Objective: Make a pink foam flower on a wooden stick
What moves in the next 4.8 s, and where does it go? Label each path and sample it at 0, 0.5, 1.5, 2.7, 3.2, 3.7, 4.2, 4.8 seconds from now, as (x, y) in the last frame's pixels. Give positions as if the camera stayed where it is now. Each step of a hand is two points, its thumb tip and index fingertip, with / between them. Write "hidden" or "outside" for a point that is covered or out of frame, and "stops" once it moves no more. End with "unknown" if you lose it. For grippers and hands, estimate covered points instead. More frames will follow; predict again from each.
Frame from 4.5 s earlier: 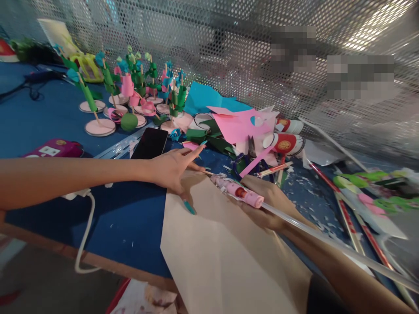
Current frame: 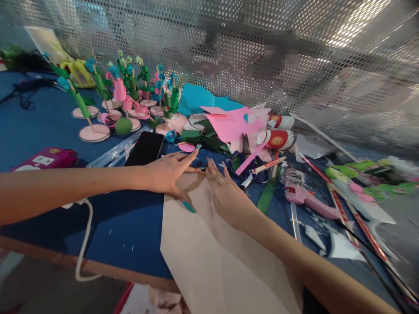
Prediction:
pink hot glue gun: (304, 194) (304, 194) (304, 194) (304, 194) (304, 194) (300, 192) (325, 211) (224, 199)
left hand: (191, 207)/(201, 148) (192, 205)/(202, 152) (195, 211)/(201, 151) (195, 204)/(197, 143) (191, 201)/(201, 147) (190, 198)/(199, 142) stops
right hand: (217, 191)/(203, 169) (216, 192)/(203, 172) (214, 192)/(203, 173) (215, 192)/(203, 171) (255, 171)/(244, 149) (301, 199)/(309, 194) (314, 218)/(295, 212) (225, 202)/(226, 200)

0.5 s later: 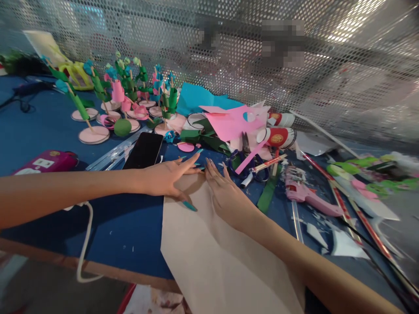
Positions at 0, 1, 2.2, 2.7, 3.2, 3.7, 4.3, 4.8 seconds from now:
pink hot glue gun: (306, 194) (306, 194) (306, 194) (306, 194) (301, 190) (326, 209) (223, 198) (217, 194)
left hand: (191, 205)/(201, 152) (195, 211)/(200, 150) (194, 204)/(196, 143) (191, 201)/(200, 147) (190, 198)/(198, 142) (191, 196)/(198, 143) (191, 197)/(194, 144) (193, 196)/(193, 142)
right hand: (216, 192)/(203, 171) (214, 192)/(203, 173) (215, 191)/(203, 170) (254, 170)/(243, 148) (302, 197)/(310, 192) (315, 216)/(295, 210) (225, 202)/(226, 199) (220, 197)/(221, 195)

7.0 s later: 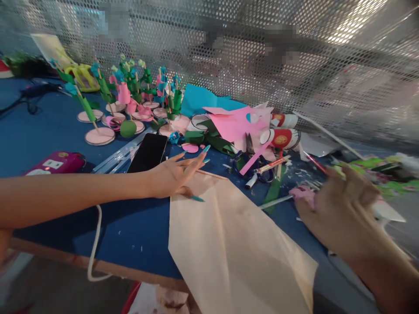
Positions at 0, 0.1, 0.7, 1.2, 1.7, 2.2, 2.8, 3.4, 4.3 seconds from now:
pink hot glue gun: (305, 195) (307, 197) (317, 208) stops
cream paper sheet with rolled edge: (236, 249) (235, 249) (231, 252) (231, 253) stops
left hand: (193, 195)/(207, 154) (193, 194)/(207, 155) (194, 196)/(206, 156) (194, 197)/(208, 156) (193, 193)/(210, 158) (195, 191)/(211, 157) (196, 194)/(209, 160) (195, 196)/(211, 163) (194, 203)/(205, 172)
right hand: (293, 191)/(315, 158) (265, 191)/(267, 154) (199, 195)/(205, 169) (200, 199)/(205, 171) (198, 204)/(206, 175) (198, 208)/(205, 178) (200, 204)/(211, 170) (195, 208)/(210, 174) (195, 210)/(209, 174)

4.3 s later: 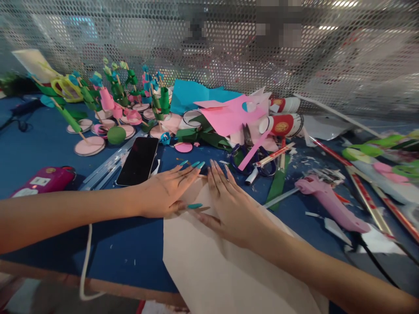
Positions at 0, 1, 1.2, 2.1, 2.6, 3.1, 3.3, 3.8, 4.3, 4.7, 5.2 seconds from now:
cream paper sheet with rolled edge: (232, 262) (232, 262) (233, 261) (233, 263) (235, 264) (225, 255) (220, 253) (231, 205) (316, 70) (255, 106) (235, 103)
long pink strip: (251, 153) (251, 153) (251, 153) (251, 153) (251, 153) (251, 153) (251, 153) (254, 157) (256, 162) (258, 166) (315, 171)
left hand: (191, 206)/(200, 172) (196, 219)/(204, 175) (196, 218)/(204, 174) (196, 210)/(204, 162) (192, 189)/(200, 155) (192, 176)/(199, 171) (192, 171)/(196, 170) (184, 116)/(180, 118) (200, 118)/(200, 108) (204, 132)/(202, 113) (200, 134)/(198, 111)
right hand: (192, 215)/(205, 173) (190, 219)/(207, 176) (189, 219)/(206, 176) (190, 217)/(207, 173) (193, 210)/(223, 153) (264, 196)/(275, 200) (277, 194)/(282, 199) (304, 163)/(298, 160) (262, 148)/(253, 142) (267, 152)/(257, 150) (317, 144)/(292, 146)

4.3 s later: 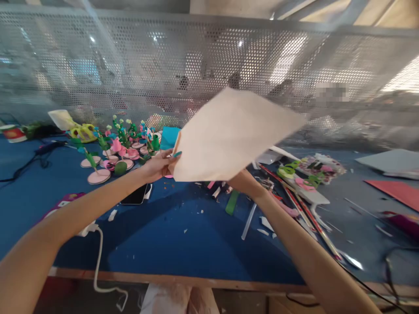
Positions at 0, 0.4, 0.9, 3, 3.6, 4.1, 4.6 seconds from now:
cream paper sheet with rolled edge: (230, 135) (212, 149) (200, 147) (180, 142) (180, 145) (188, 152) (188, 153)
blue-handled scissors: (215, 175) (215, 175) (215, 175) hidden (203, 193) (202, 191) (201, 190)
long pink strip: (219, 183) (220, 186) (243, 186) stops
left hand: (178, 157)/(179, 150) (183, 164)/(182, 152) (180, 166)/(179, 151) (171, 140)/(164, 126) (171, 140)/(168, 133) (175, 144)/(175, 139) (176, 144)/(172, 133)
right hand: (222, 173)/(218, 169) (228, 176)/(223, 175) (252, 170)/(241, 171) unknown

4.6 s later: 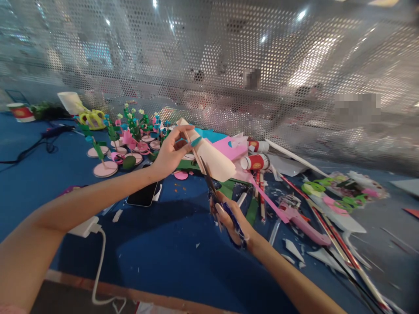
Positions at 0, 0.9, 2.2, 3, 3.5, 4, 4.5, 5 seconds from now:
cream paper sheet with rolled edge: (211, 157) (211, 158) (211, 159) (214, 165) (214, 165) (219, 170) stops
left hand: (198, 145)/(194, 130) (199, 145)/(194, 132) (199, 147)/(195, 134) (201, 154)/(198, 141) (202, 154)/(199, 141) (204, 160)/(201, 145) stops

